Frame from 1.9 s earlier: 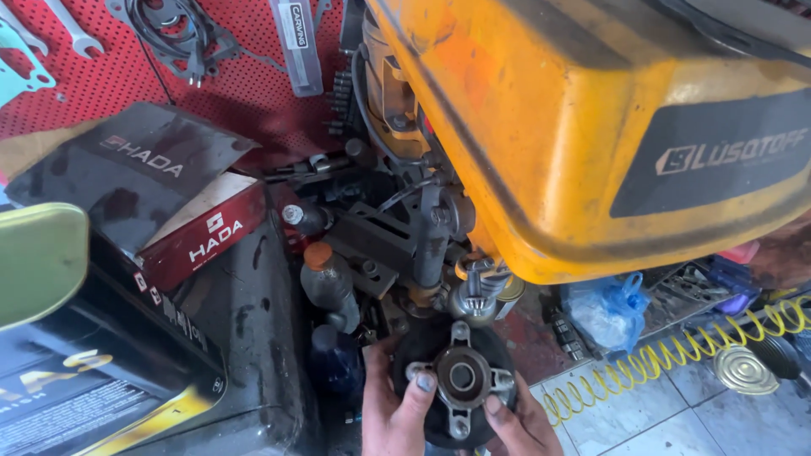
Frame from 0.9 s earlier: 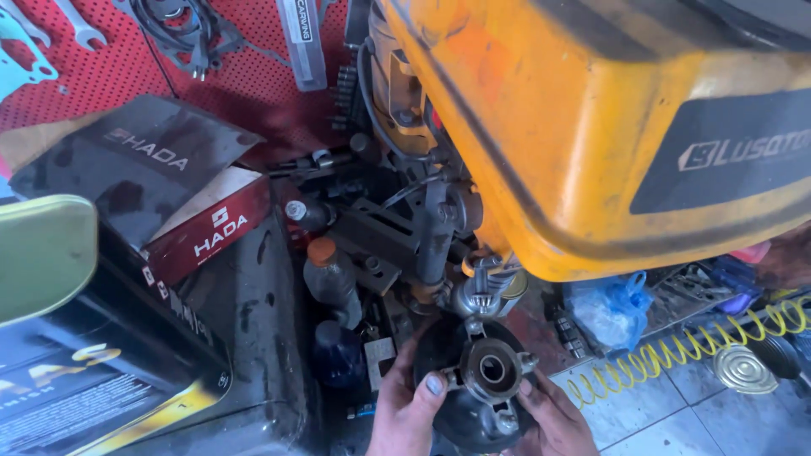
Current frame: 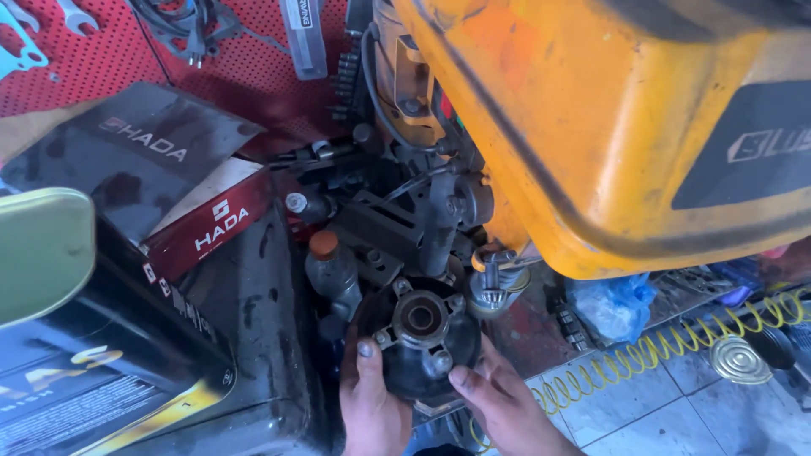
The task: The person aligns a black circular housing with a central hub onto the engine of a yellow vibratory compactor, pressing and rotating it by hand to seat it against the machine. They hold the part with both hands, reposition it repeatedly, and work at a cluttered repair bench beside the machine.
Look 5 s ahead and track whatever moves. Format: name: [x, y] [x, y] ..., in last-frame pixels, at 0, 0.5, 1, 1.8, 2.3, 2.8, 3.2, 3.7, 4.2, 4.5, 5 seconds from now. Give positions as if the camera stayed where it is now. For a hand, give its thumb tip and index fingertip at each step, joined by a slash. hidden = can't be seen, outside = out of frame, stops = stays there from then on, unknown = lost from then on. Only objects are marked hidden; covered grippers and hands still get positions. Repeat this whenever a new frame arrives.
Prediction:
black circular housing with metal hub: [417, 339] [421, 337] [422, 331] [437, 329] [441, 354] [440, 337] [443, 335] [451, 332] [456, 345] [464, 351] [479, 329]
left hand: [360, 346]/[366, 310] [366, 339]/[373, 297] [372, 336]/[374, 294] [392, 339]/[388, 304] [390, 362]/[391, 323] [399, 323]/[401, 297] [399, 320]/[406, 299] [412, 322]/[415, 301] [430, 339]/[421, 303] [434, 343]/[427, 295] [431, 284]/[446, 274]
right hand: [456, 373]/[445, 320] [460, 368]/[447, 321] [469, 359]/[449, 319] [479, 350]/[460, 321] [482, 357]/[466, 335] [509, 370]/[498, 324] [515, 368]/[495, 316] [518, 368]/[507, 317] [527, 364]/[508, 308] [517, 380]/[503, 323] [525, 330]/[516, 303]

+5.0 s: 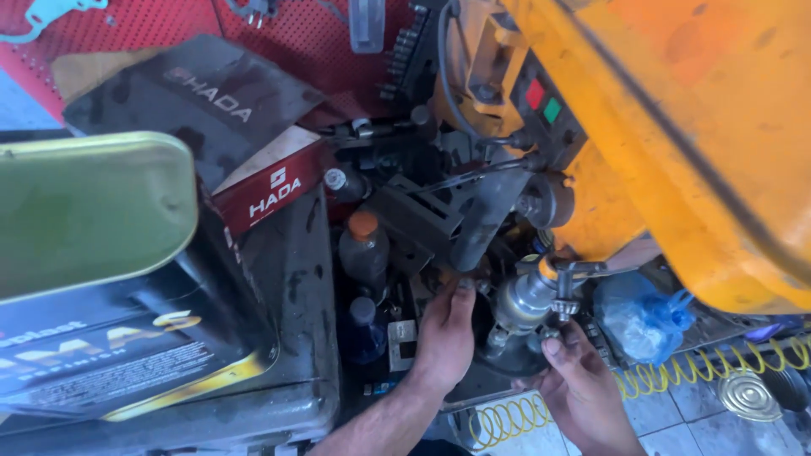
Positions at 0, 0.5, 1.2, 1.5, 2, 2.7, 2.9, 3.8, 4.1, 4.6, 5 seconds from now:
black circular housing with metal hub: [507, 337] [514, 350] [527, 361] [516, 366] [516, 365] [522, 379] [534, 373] [536, 360] [533, 374] [546, 368] [533, 360]
left hand: [465, 284]/[480, 277] [470, 311]/[476, 285] [483, 330]/[478, 279] [469, 323]/[480, 285] [468, 308]/[476, 277] [485, 357]/[483, 321] [470, 328]/[484, 313] [471, 306]/[491, 308] [478, 306]/[485, 302] [492, 343]/[505, 307] [475, 321]/[487, 304]
right hand: [555, 345]/[545, 315] [547, 366]/[535, 316] [571, 378]/[546, 331] [570, 384]/[556, 325] [558, 368]/[555, 319] [559, 403]/[567, 346] [575, 389]/[572, 342] [570, 374]/[570, 333] [558, 390]/[578, 325] [591, 376]/[581, 326] [574, 381]/[580, 318]

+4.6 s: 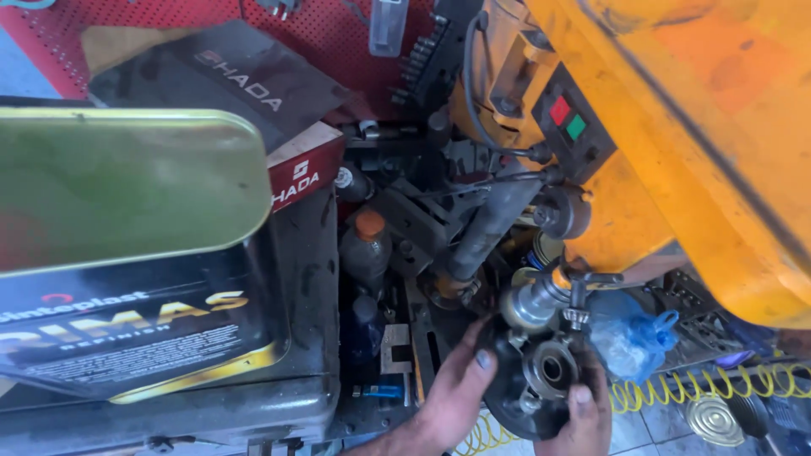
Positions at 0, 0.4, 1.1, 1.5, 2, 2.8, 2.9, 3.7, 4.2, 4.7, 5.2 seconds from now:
black circular housing with metal hub: [535, 379] [522, 370] [536, 369] [542, 371] [523, 358] [527, 379] [529, 370] [534, 363] [529, 365] [516, 379] [525, 365]
left hand: [486, 350]/[498, 316] [468, 329]/[478, 313] [477, 314]/[493, 309] [481, 302]/[498, 315] [465, 300]/[478, 300] [499, 394]/[494, 320] [497, 386]/[494, 318] [488, 359]/[507, 310] [481, 345]/[510, 318] [471, 332]/[511, 340] [474, 303]/[526, 325]
right hand: [578, 388]/[568, 339] [563, 392]/[569, 331] [556, 404]/[578, 333] [563, 405]/[581, 338] [550, 384]/[557, 335] [554, 403]/[567, 363] [554, 398]/[568, 360] [557, 390]/[579, 363] [547, 389]/[572, 363] [539, 426]/[579, 345] [531, 419]/[569, 339]

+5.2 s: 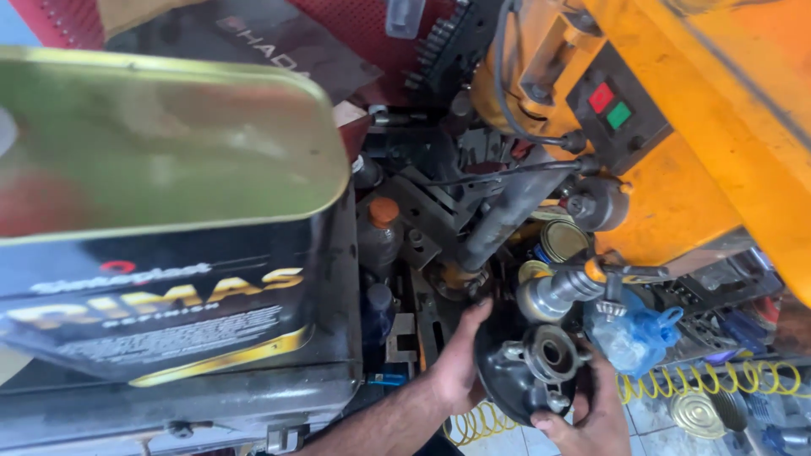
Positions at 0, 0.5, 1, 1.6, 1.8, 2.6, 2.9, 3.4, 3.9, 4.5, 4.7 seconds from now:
black circular housing with metal hub: [531, 365] [532, 362] [525, 365] [524, 393] [525, 381] [511, 359] [499, 348] [497, 408] [480, 387] [483, 362] [491, 356]
left hand: [482, 302]/[532, 325] [491, 298]/[536, 325] [486, 311]/[521, 325] [525, 451]/[492, 333] [533, 427]/[484, 325] [531, 407]/[479, 303] [525, 401]/[476, 299] [495, 444]/[463, 339] [472, 386]/[470, 321] [440, 325]/[479, 319] [438, 320]/[474, 307]
right hand: [536, 419]/[574, 340] [536, 416]/[577, 340] [525, 410]/[559, 340] [523, 445]/[558, 369] [525, 431]/[554, 349] [505, 382]/[485, 350] [506, 397]/[486, 356] [509, 452]/[504, 371] [491, 422]/[508, 355] [509, 384]/[514, 368] [517, 381]/[524, 355]

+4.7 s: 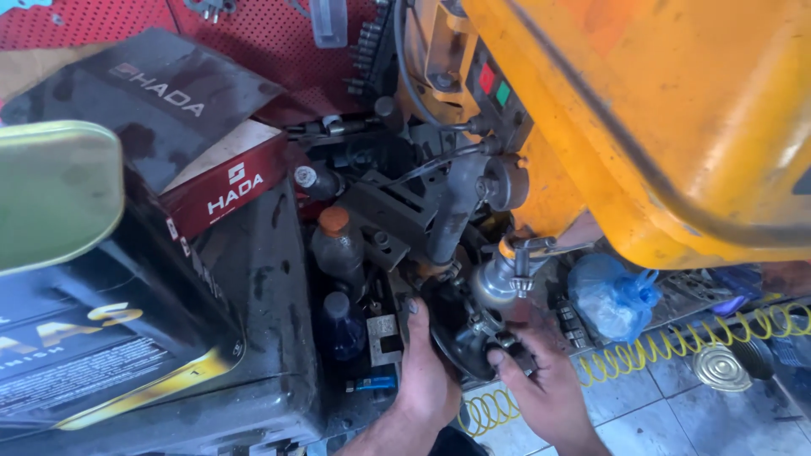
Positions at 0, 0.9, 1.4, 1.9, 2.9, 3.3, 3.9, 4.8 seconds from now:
black circular housing with metal hub: [466, 331] [477, 317] [449, 339] [467, 312] [496, 346] [484, 327] [483, 311] [499, 324]
left hand: [410, 304]/[449, 285] [416, 291]/[449, 278] [388, 323]/[450, 299] [412, 290]/[470, 269] [437, 336]/[477, 320] [433, 323]/[472, 315] [433, 283]/[474, 293] [444, 296]/[475, 298]
right hand: [492, 351]/[496, 325] [498, 345]/[499, 332] [486, 371]/[492, 338] [502, 346]/[513, 320] [528, 361]/[532, 328] [517, 344]/[529, 312] [522, 346]/[529, 321] [542, 365]/[550, 343]

